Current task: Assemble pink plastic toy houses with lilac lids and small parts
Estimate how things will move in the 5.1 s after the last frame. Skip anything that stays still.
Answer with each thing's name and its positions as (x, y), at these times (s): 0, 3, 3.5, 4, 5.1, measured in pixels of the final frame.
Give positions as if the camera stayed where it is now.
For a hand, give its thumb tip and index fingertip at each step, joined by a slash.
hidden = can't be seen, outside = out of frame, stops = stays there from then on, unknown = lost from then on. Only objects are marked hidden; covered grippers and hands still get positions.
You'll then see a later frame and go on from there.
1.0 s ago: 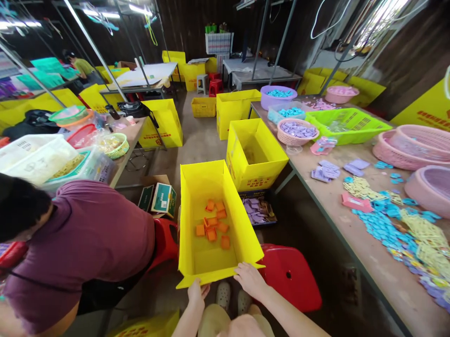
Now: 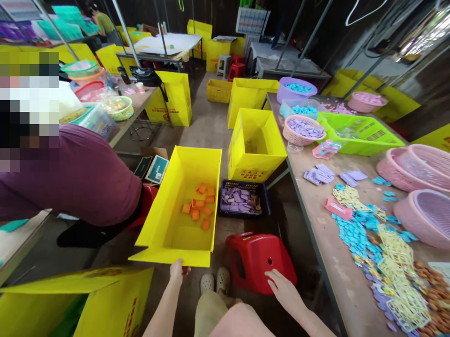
large yellow corrugated plastic box: (181, 208) hidden hidden hidden (237, 179)

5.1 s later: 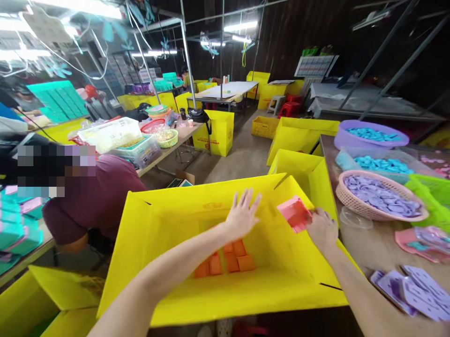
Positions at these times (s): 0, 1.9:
large yellow corrugated plastic box: (225, 253) (221, 224)
left hand: (259, 222)/(258, 200) (282, 284)/(294, 272)

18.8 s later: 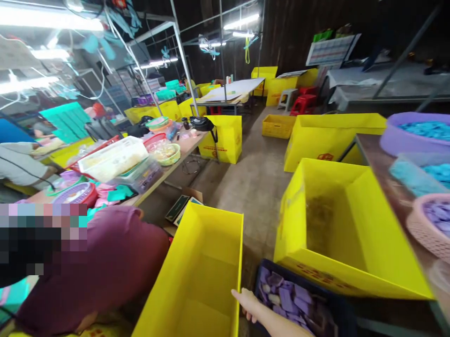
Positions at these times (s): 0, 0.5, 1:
large yellow corrugated plastic box: (200, 276) (204, 270) (227, 223)
right hand: (231, 290)/(236, 299) (244, 262)/(248, 266) (270, 195)/(272, 197)

